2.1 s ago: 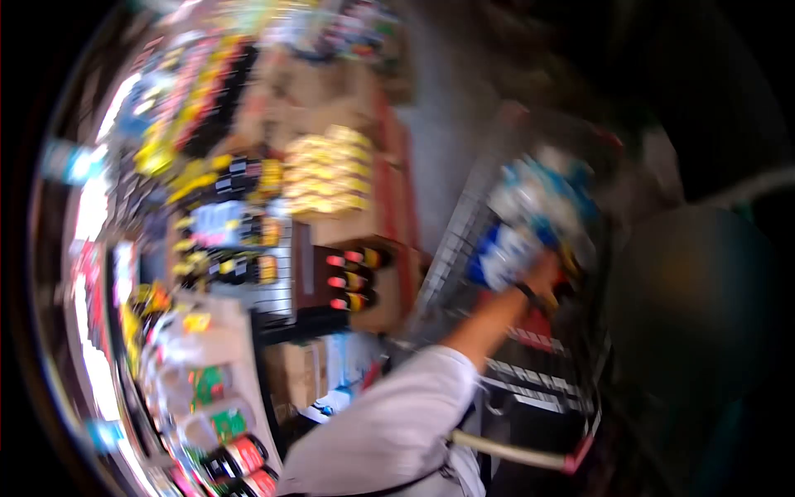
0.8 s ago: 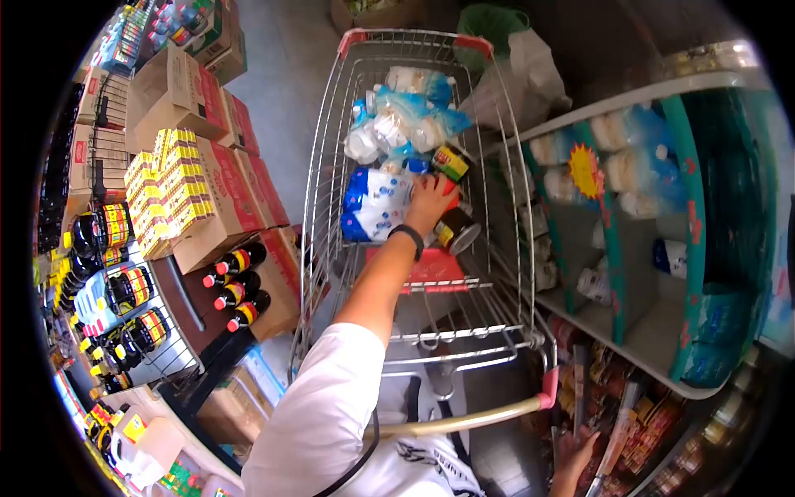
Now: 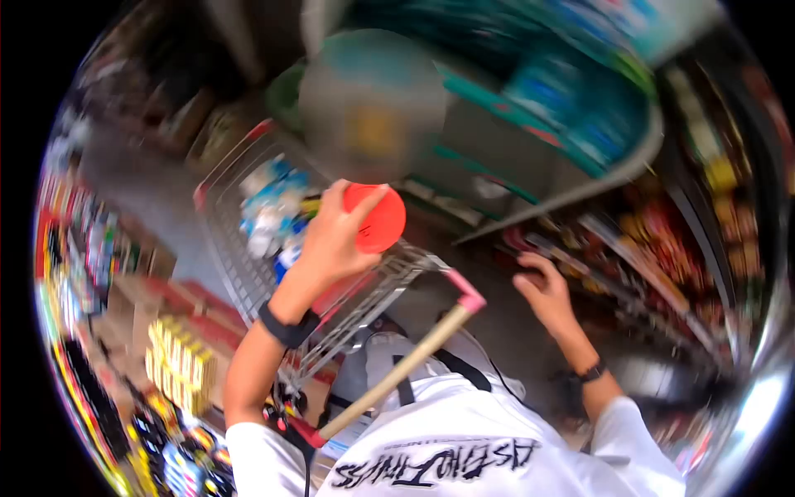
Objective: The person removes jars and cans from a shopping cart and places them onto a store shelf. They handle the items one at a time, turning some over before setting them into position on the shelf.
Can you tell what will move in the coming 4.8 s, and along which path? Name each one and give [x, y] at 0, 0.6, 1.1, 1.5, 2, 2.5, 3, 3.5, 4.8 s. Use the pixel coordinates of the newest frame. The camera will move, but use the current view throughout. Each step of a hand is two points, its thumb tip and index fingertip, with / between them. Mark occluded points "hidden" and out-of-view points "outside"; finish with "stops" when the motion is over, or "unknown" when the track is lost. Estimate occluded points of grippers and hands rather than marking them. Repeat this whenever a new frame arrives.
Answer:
red-lidded sauce tub: [374, 217] [644, 219] [634, 201] [629, 199] [625, 197] [629, 201] hidden hidden hidden
left hand: [376, 249]/[384, 189] [641, 245]/[660, 205] [636, 218]/[653, 182] [634, 216]/[647, 182] [628, 220]/[641, 188] [638, 223]/[646, 196] [612, 258]/[606, 227] [292, 243]/[281, 234] [300, 220]/[274, 206]
right hand: [518, 282]/[523, 260] [620, 237]/[654, 223] [622, 219]/[648, 211] [615, 221]/[643, 212] [625, 244]/[627, 241] [619, 253]/[621, 256] [598, 246]/[596, 239] [383, 228]/[380, 215] [337, 259]/[347, 223]

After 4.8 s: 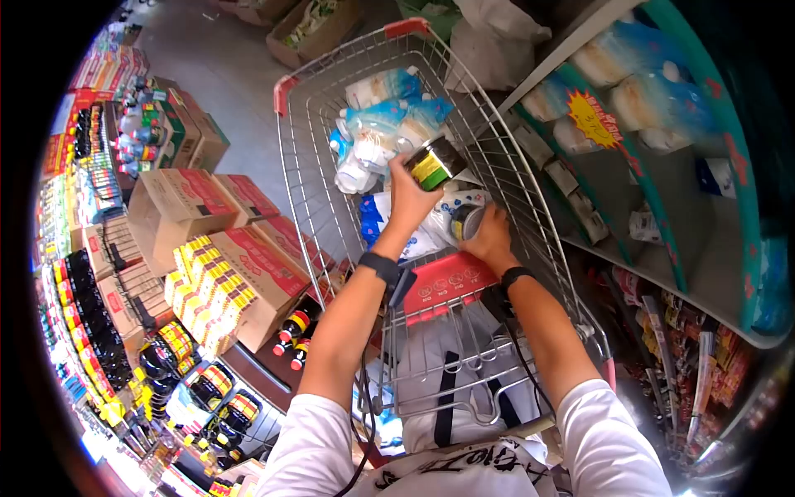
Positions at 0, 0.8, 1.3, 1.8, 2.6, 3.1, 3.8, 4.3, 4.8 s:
dark jar with yellow-green label and silver lid: [434, 165] [613, 477] outside outside [676, 494] [696, 475] [698, 477] [695, 464] [686, 453]
dark jar with yellow-green label and silver lid: [468, 222] [636, 467] [652, 486] outside [655, 492] [677, 479] [684, 477] [691, 461] [682, 448]
left hand: [441, 186]/[407, 152] [577, 452]/outside [646, 496]/outside outside [663, 494]/outside [680, 484]/[704, 469] [691, 474]/[705, 481] [687, 461]/[701, 469] [677, 451]/[692, 457]
right hand: [463, 244]/[490, 202] [611, 478]/[659, 422] [626, 490]/[669, 471] outside/[661, 485] [646, 496]/[668, 483] [670, 484]/[687, 473] [684, 483]/[687, 473] [693, 467]/[696, 453] [681, 449]/[685, 441]

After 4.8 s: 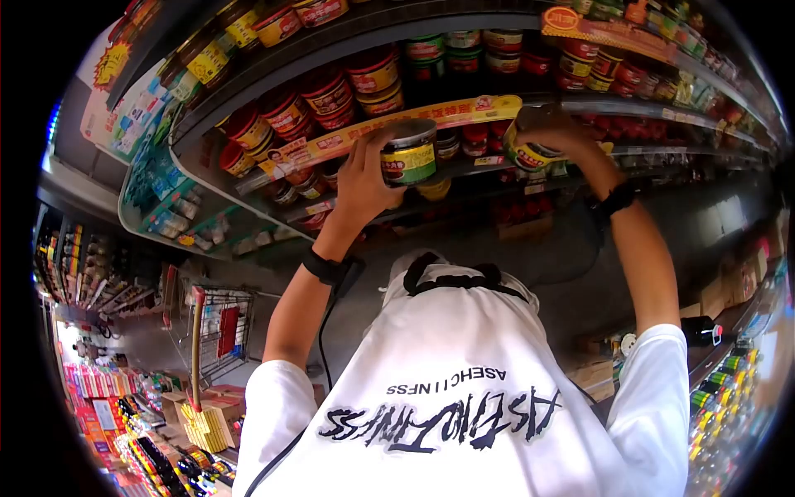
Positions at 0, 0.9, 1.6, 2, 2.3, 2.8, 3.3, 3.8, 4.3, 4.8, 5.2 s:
dark jar with yellow-green label and silver lid: [407, 152] [407, 163] [352, 113] [277, 153] [225, 201] [228, 265] [232, 257] [251, 273] [258, 292] [260, 301] [306, 324]
dark jar with yellow-green label and silver lid: [534, 139] [552, 211] [632, 234] [625, 213] [566, 182] [493, 162] [516, 181] [535, 199] [497, 211] [336, 299] [355, 301]
left hand: [398, 181]/[387, 134] [401, 187]/[385, 142] [358, 145]/[320, 99] [294, 184]/[245, 146] [249, 224]/[197, 204] [246, 283]/[206, 271] [249, 276]/[208, 261] [268, 290]/[229, 276] [281, 306]/[234, 299] [282, 318]/[232, 326] [313, 340]/[289, 346]
right hand: [515, 145]/[521, 134] [535, 216]/[535, 196] [624, 239]/[649, 208] [617, 220]/[646, 177] [564, 204]/[591, 129] [490, 189]/[514, 98] [510, 210]/[539, 113] [528, 229]/[558, 127] [490, 241]/[509, 139] [358, 333]/[323, 248] [365, 347]/[336, 284]

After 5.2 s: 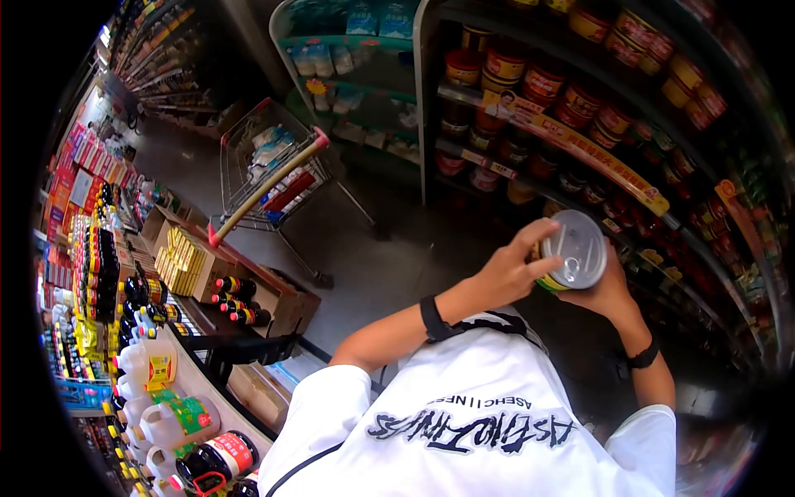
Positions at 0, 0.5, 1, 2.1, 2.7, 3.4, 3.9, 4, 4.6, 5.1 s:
dark jar with yellow-green label and silver lid: [570, 251] [587, 252] [535, 229] [483, 193] [355, 201] [300, 208] [259, 162] [255, 160] [222, 187] [178, 228]
dark jar with yellow-green label and silver lid: [589, 259] [582, 269] [575, 277] [608, 318] [592, 279] [539, 213] [468, 156] [461, 152] [423, 179] [361, 191]
left hand: [532, 265]/[558, 258] [578, 298]/[582, 228] [540, 266]/[523, 208] [496, 224]/[467, 176] [382, 223]/[331, 197] [327, 219]/[275, 207] [281, 175]/[242, 165] [277, 172]/[240, 164] [240, 195]/[208, 186] [198, 229]/[167, 231]
right hand: [564, 295]/[582, 239] [571, 297]/[593, 245] [572, 298]/[589, 253] [603, 318]/[624, 301] [587, 279]/[608, 256] [535, 218]/[549, 185] [465, 161]/[477, 133] [459, 159]/[469, 131] [411, 179]/[416, 161] [354, 199]/[360, 175]

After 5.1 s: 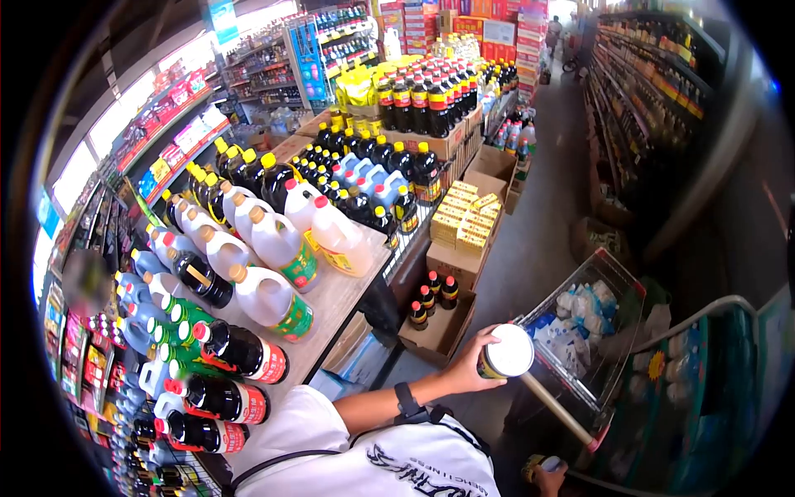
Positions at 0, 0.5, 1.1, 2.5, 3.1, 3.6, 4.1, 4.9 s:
dark jar with yellow-green label and silver lid: [504, 353] [534, 361] [518, 363] hidden hidden [516, 491] hidden hidden
dark jar with yellow-green label and silver lid: [543, 468] [566, 473] [569, 469] hidden hidden outside hidden hidden
left hand: [504, 381]/[501, 341] [534, 388]/[526, 347] [523, 391]/[506, 354] unknown
right hand: [535, 467]/[560, 460] [554, 473]/[579, 467] [561, 464]/[583, 460] unknown

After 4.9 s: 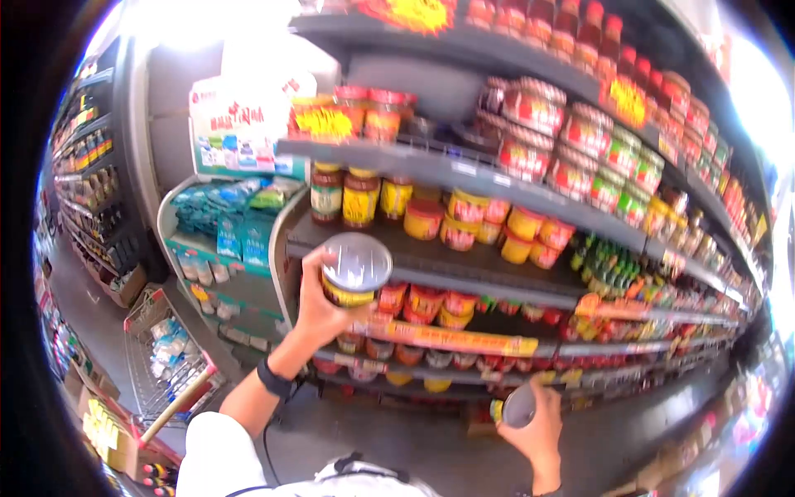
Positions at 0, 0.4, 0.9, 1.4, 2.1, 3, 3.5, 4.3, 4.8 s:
dark jar with yellow-green label and silver lid: [354, 271] [351, 269] [452, 282] [522, 294] [571, 411] [555, 419] [550, 402] [531, 371] [507, 341]
dark jar with yellow-green label and silver lid: [514, 409] [557, 463] [621, 432] [644, 411] [609, 392] [580, 401] [586, 379] [573, 350] [533, 323]
left hand: [371, 305]/[332, 258] [372, 295]/[333, 256] [464, 299]/[434, 268] [526, 314]/[514, 284] [573, 426]/[575, 390] [561, 430]/[550, 391] [554, 420]/[536, 383] [540, 385]/[514, 353] [516, 354]/[495, 324]
right hand: [503, 425]/[535, 384] [546, 479]/[587, 441] [611, 445]/[643, 414] [635, 422]/[659, 393] [605, 406]/[618, 371] [573, 412]/[597, 372] [590, 383]/[584, 368] [569, 352]/[569, 338] [538, 330]/[532, 315]

